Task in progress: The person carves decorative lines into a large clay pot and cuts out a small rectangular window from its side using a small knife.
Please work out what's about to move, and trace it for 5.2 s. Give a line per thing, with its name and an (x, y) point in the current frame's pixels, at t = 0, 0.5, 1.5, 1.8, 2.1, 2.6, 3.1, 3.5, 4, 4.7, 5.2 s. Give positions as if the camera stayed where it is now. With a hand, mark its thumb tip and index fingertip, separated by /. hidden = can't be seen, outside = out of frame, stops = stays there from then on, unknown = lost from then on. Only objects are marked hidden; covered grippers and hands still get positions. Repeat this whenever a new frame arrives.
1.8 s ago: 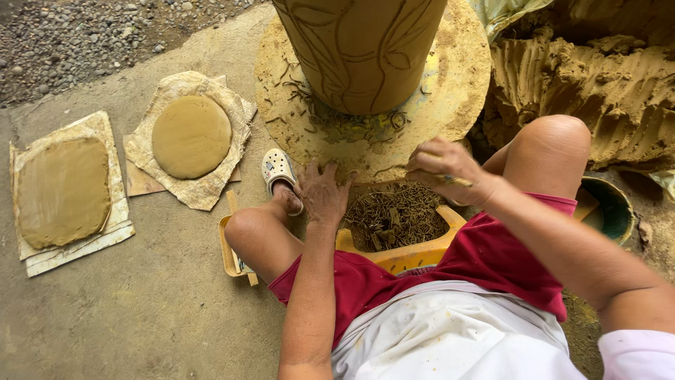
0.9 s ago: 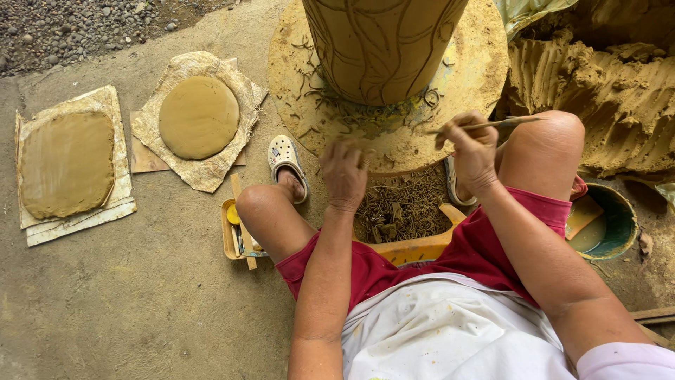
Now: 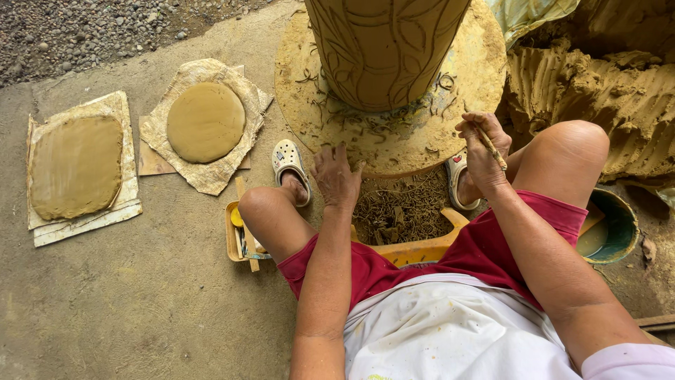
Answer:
large carved clay pot: (384, 51) (381, 56) (375, 56) (368, 50) (368, 40) (382, 54) (377, 51) (378, 50) (378, 50) (377, 41) (385, 45)
thin wooden carving tool: (486, 140) (490, 144) (482, 137) (490, 129) (457, 54) (400, 149) (460, 121) (460, 100) (410, 152) (441, 151) (458, 161)
left hand: (364, 167)/(343, 148) (349, 165)/(324, 145) (439, 134)/(448, 117) (445, 106)/(454, 93) (372, 153)/(360, 125) (359, 172)/(331, 133) (389, 160)/(361, 126) (394, 164)/(379, 149) (405, 161)/(399, 153) (376, 168)/(367, 145) (396, 174)/(399, 172)
right hand: (462, 124)/(463, 118) (470, 120)/(469, 113) (473, 129)/(481, 111) (488, 103)/(483, 98) (469, 55)/(454, 29) (409, 122)/(403, 118) (454, 111)/(458, 109) (451, 98)/(454, 99) (405, 137)/(405, 141) (432, 151)/(448, 129) (437, 162)/(438, 158)

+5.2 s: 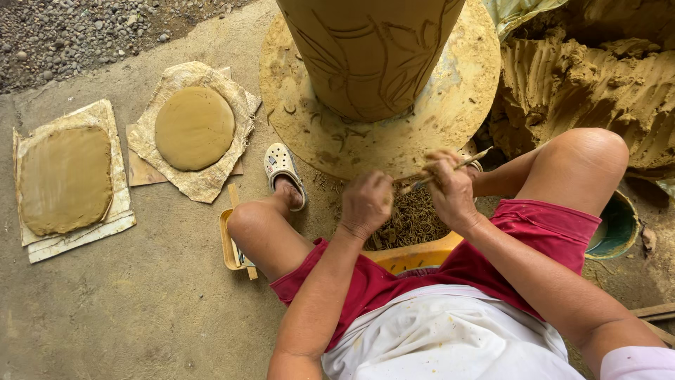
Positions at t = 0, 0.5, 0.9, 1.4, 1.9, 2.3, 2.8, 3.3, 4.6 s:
round pottery turntable: (380, 84) (371, 91) (375, 87) (372, 91) (375, 85) (369, 94) (377, 89) stops
thin wooden carving tool: (448, 170) (447, 133) (429, 126) (412, 131) (401, 206) (434, 162) (412, 190) (464, 132) (442, 159)
left hand: (386, 184)/(389, 183) (315, 151)/(273, 142) (379, 176)/(359, 153) (383, 173)/(357, 142) (371, 176)/(376, 177) (330, 136)/(296, 110) (381, 199)/(377, 194) (367, 178)/(359, 165) (382, 170)/(400, 144)
right hand: (427, 171)/(428, 167) (424, 133)/(433, 125) (412, 129)/(416, 128) (401, 137)/(406, 129) (401, 203)/(401, 196) (418, 174)/(422, 159) (407, 194)/(405, 191) (443, 135)/(453, 118) (436, 163)/(431, 148)

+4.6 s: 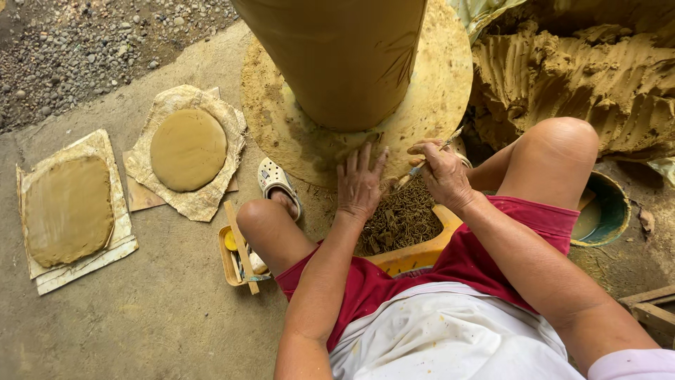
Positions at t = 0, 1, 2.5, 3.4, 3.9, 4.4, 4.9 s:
large carved clay pot: (340, 59) (344, 86) (342, 84) (342, 84) (333, 79) stops
thin wooden carving tool: (427, 159) (433, 142) (422, 151) (421, 154) (412, 160) (430, 142) (453, 116)
left hand: (371, 174)/(387, 146) (359, 149)/(360, 143) (353, 132)/(357, 141) (358, 152)/(361, 158) (360, 202)/(349, 218) (345, 184)/(340, 185) (409, 157)/(391, 130)
right hand: (422, 164)/(415, 150) (411, 161)/(410, 146) (401, 174)/(396, 152) (400, 175)/(397, 153) (398, 181)/(394, 157) (418, 135)/(418, 115) (443, 109)/(434, 106)

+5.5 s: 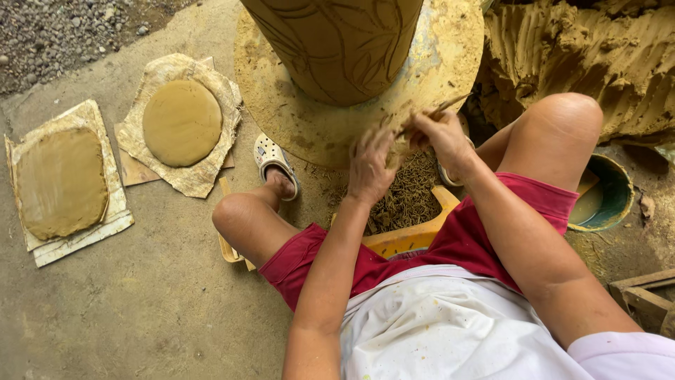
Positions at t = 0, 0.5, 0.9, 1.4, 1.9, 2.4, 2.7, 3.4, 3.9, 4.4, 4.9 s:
large carved clay pot: (337, 47) (333, 41) (333, 49) (338, 63) stops
thin wooden carving tool: (430, 116) (448, 93) (409, 169) (402, 166) (428, 144) (441, 140) (425, 131) (414, 127) (393, 146) hidden hidden
small knife: hidden hidden hidden hidden hidden hidden hidden (255, 232) (248, 249) (164, 237) (405, 232)
left hand: (396, 159)/(390, 137) (416, 157)/(396, 120) (379, 214)/(371, 214) (372, 194)/(367, 185) (342, 176)/(355, 188) (242, 181)/(243, 177) (207, 236)/(206, 234) (264, 228)/(263, 227) (257, 245)/(257, 243) (181, 247)/(175, 236) (389, 230)/(396, 224)
right hand: (416, 116)/(408, 127) (440, 92)/(437, 115) (400, 167)/(394, 164) (394, 168)/(388, 177) (419, 142)/(409, 150) (421, 137)/(410, 129) (427, 143)/(410, 133) (417, 125)/(404, 124) (393, 135)/(376, 127) (403, 197)/(390, 176) (407, 198)/(394, 201)

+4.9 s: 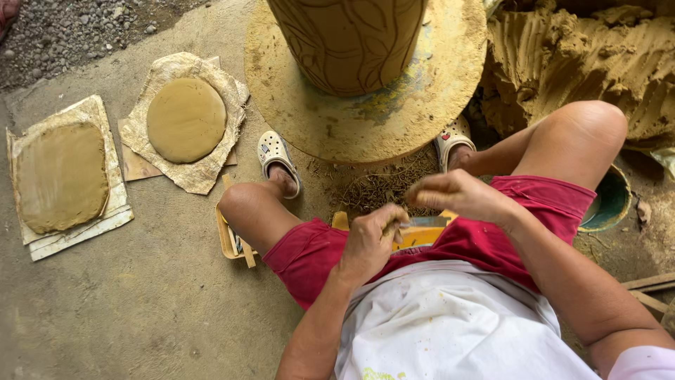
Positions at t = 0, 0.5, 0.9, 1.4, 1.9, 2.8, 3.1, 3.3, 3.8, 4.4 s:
large carved clay pot: (350, 43) (372, 51) (372, 52) (375, 53) (372, 55) (368, 54) stops
round pottery turntable: (365, 63) (389, 72) (385, 73) (389, 73) (386, 75) (383, 77) stops
small knife: (413, 223) (457, 157) (448, 139) (436, 121) (423, 114) (421, 94) (421, 84) (415, 81) stops
left hand: (399, 221)/(406, 215) (383, 160)/(337, 136) (370, 155)/(324, 138) (367, 165)/(325, 135) (366, 165)/(329, 134) (360, 168)/(340, 131) (366, 166)/(340, 131) (371, 164)/(339, 134) (366, 168)/(338, 131) (374, 162)/(340, 134)
right hand: (418, 192)/(405, 196) (456, 164)/(446, 167) (453, 139)/(441, 142) (436, 124)/(431, 126) (422, 118)/(419, 120) (426, 99)/(429, 107) (433, 97)/(432, 99) (424, 99)/(425, 96) (422, 98)/(425, 97) (421, 99)/(418, 94)

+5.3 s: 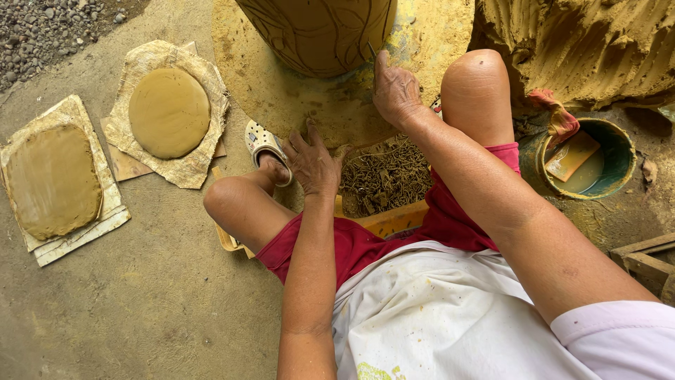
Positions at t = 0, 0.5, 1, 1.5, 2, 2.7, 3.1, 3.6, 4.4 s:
left hand: (349, 148)/(307, 123) (346, 152)/(307, 124) (348, 149)/(308, 122) (342, 153)/(305, 124) (340, 153)/(299, 134) (338, 154)/(296, 137) stops
right hand: (384, 75)/(385, 65) (390, 84)/(387, 71) (391, 83)/(390, 70) (399, 75)/(395, 71) (392, 69)/(394, 65) (385, 72)/(390, 68) (392, 79)/(391, 71) (393, 85)/(393, 69) (391, 57)/(388, 70)

